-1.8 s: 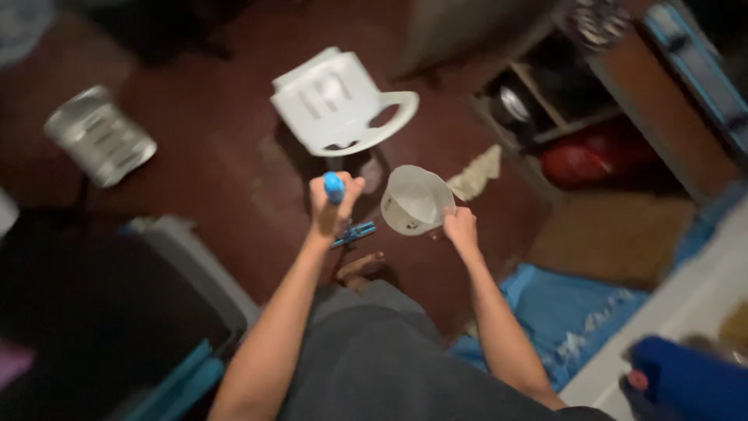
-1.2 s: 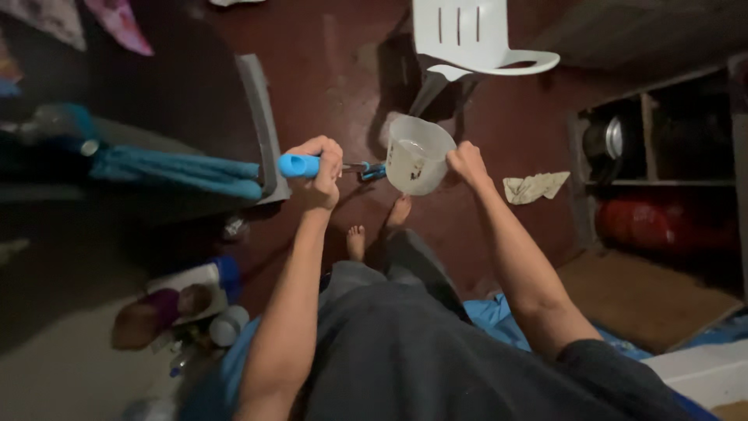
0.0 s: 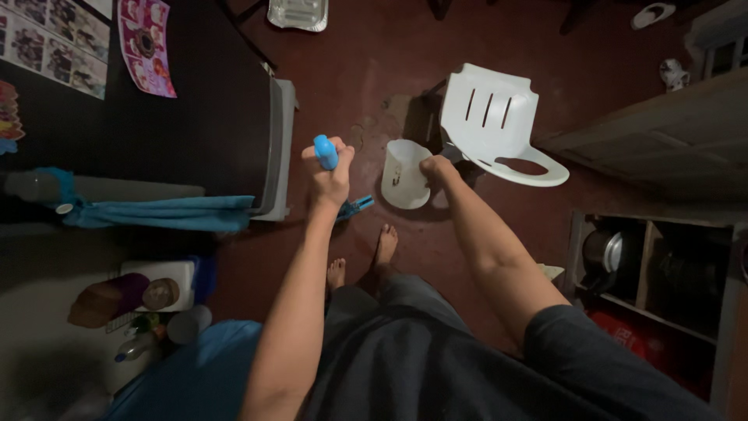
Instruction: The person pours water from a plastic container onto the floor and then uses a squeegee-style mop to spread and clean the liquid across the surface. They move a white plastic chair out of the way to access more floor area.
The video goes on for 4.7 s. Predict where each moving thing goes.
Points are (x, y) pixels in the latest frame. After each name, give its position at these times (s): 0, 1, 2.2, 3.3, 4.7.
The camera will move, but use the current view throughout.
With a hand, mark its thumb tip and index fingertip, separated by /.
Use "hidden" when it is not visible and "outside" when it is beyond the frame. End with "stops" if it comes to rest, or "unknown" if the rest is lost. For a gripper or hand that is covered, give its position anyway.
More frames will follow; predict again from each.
blue-handled sponge mop: (335, 175) (332, 191) (384, 299) outside (385, 317)
translucent plastic water dipper: (407, 174) (403, 192) (439, 304) outside outside
left hand: (349, 149)/(338, 169) (346, 165)/(336, 182) (413, 299)/(391, 301) outside (404, 364)/(382, 355)
right hand: (425, 166)/(427, 173) (416, 201)/(420, 202) (429, 290)/(418, 296) outside (399, 292)/(389, 291)

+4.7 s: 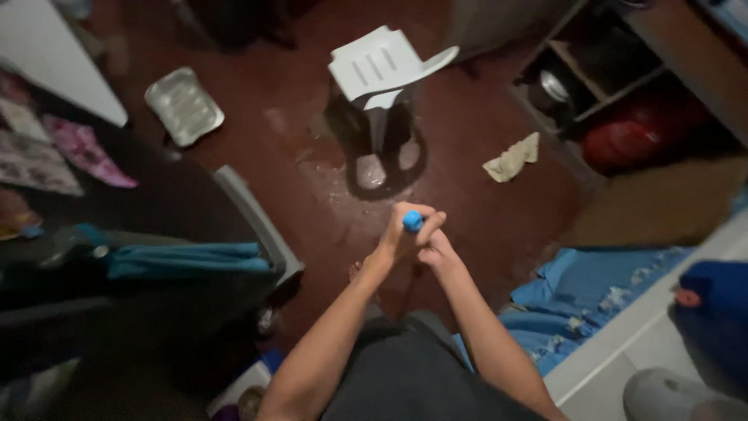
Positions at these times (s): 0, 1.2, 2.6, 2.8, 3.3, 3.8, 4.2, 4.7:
blue-handled sponge mop: (413, 225) (343, 190) (300, 101) (284, 69) (311, 69) (356, 116) (373, 137) (350, 168)
white plastic chair: (381, 72) (381, 72) (381, 72) (386, 72) (410, 104) (481, 162) (516, 196) (498, 171)
left hand: (440, 218)/(423, 230) (400, 227)/(382, 220) (340, 147)/(326, 147) (325, 109)/(311, 110) (356, 109)/(340, 111) (401, 162)/(381, 162) (414, 184)/(395, 183) (368, 218)/(379, 229)
right hand: (415, 215)/(407, 220) (348, 209)/(354, 221) (347, 127)/(343, 125) (355, 102)/(353, 90) (406, 129)/(406, 117) (471, 189)/(480, 179) (480, 214)/(493, 205) (365, 195)/(364, 202)

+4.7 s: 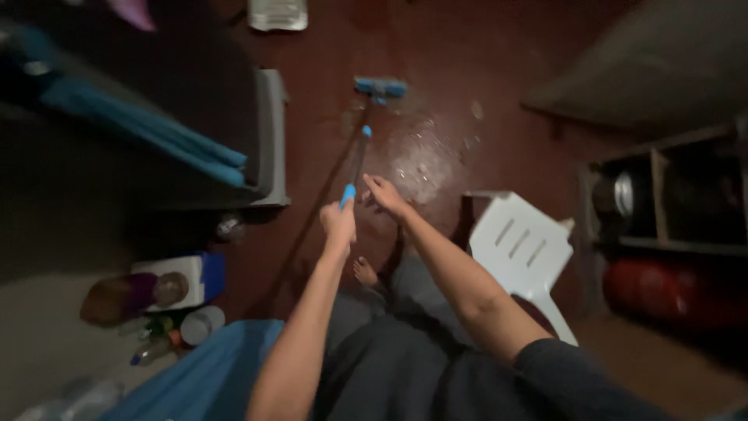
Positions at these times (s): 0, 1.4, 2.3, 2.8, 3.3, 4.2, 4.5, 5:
blue-handled sponge mop: (363, 140) (346, 57) (308, 6) outside outside outside outside (348, 5)
left hand: (350, 197)/(353, 214) (370, 118)/(375, 127) (315, 61)/(319, 77) outside outside outside outside (363, 69)/(353, 57)
right hand: (365, 174)/(363, 179) (354, 115)/(354, 109) (317, 63)/(323, 68) outside outside outside (374, 19)/(366, 25) (383, 78)/(374, 84)

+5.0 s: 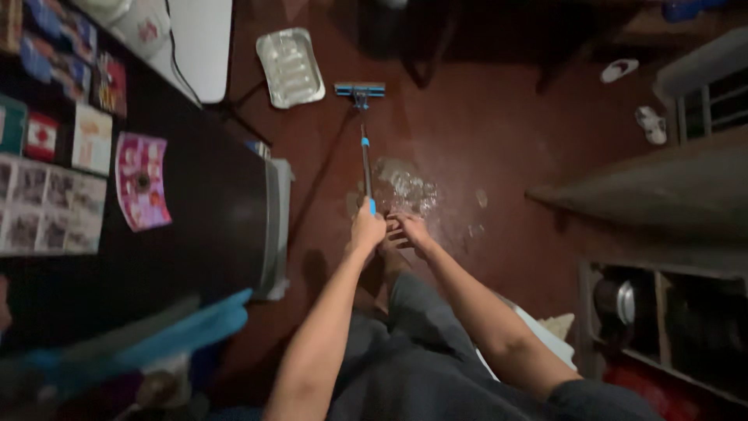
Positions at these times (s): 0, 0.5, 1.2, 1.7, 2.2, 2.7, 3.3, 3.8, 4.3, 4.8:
blue-handled sponge mop: (366, 150) (396, 262) (427, 289) (387, 397) (409, 333) (447, 215) (434, 182) (430, 323) (451, 281) (500, 159)
left hand: (376, 212)/(367, 195) (404, 365)/(391, 334) (436, 362)/(421, 341) outside outside/(400, 412) (460, 275)/(448, 265) (425, 237)/(416, 223) (416, 408)/(408, 378) (453, 368)/(443, 347) (506, 220)/(497, 207)
right hand: (395, 216)/(386, 217) (372, 286)/(375, 293) (444, 332)/(436, 328) (363, 389)/(361, 393) (401, 370)/(394, 365) (471, 275)/(456, 270) (485, 293)/(472, 290) (418, 338)/(408, 342) (442, 315)/(435, 316) (503, 207)/(492, 203)

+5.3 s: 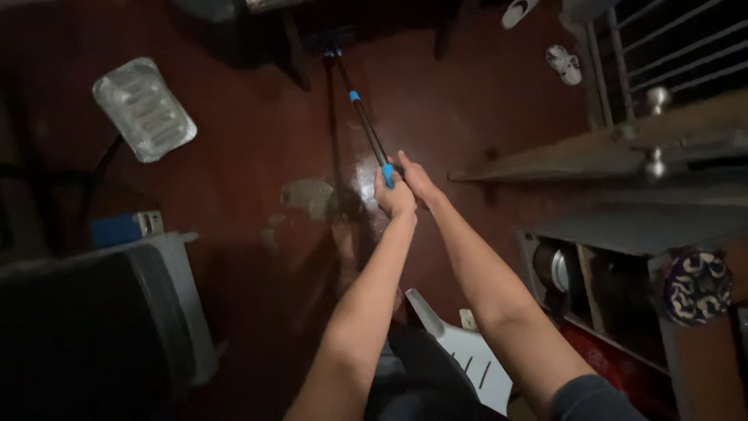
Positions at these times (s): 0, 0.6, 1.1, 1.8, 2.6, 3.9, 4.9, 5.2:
blue-handled sponge mop: (359, 105) (312, 54) (326, 84) (357, 250) (259, 366) (303, 195) (282, 185) (265, 257)
left hand: (394, 173)/(381, 166) (319, 93)/(309, 84) (341, 156)/(328, 144) (364, 329)/(364, 341) outside (362, 253)/(342, 235) (325, 243)/(311, 239) (290, 325)/(281, 311)
right hand: (401, 152)/(385, 161) (390, 125)/(372, 139) (404, 192)/(390, 202) (386, 298)/(379, 306) (272, 411)/outside (356, 239)/(343, 249) (345, 233)/(334, 237) (336, 308)/(328, 311)

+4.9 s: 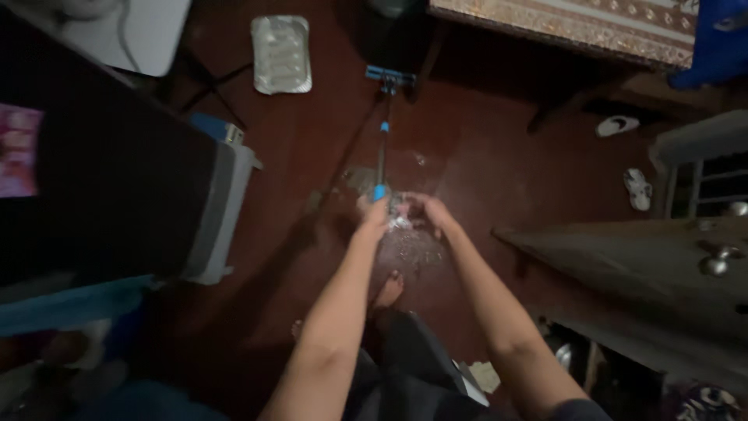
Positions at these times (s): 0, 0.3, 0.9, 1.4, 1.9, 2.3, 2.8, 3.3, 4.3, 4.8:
blue-handled sponge mop: (383, 133) (341, 179) (330, 279) (398, 206) (473, 131) (503, 73) (512, 54) (500, 82) (381, 251) (269, 337)
left hand: (389, 196)/(378, 190) (328, 245)/(325, 232) (290, 391)/(288, 349) (373, 281)/(369, 261) (454, 200)/(446, 189) (486, 139)/(477, 128) (509, 86)/(500, 76) (479, 150)/(470, 132) (305, 324)/(321, 288) outside/(163, 392)
right hand: (413, 195)/(399, 196) (372, 252)/(361, 254) (316, 298)/(310, 314) (376, 256)/(368, 258) (461, 206)/(454, 200) (481, 174)/(474, 170) (488, 147)/(482, 143) (485, 215)/(475, 210) (363, 278)/(358, 277) (256, 322)/(251, 327)

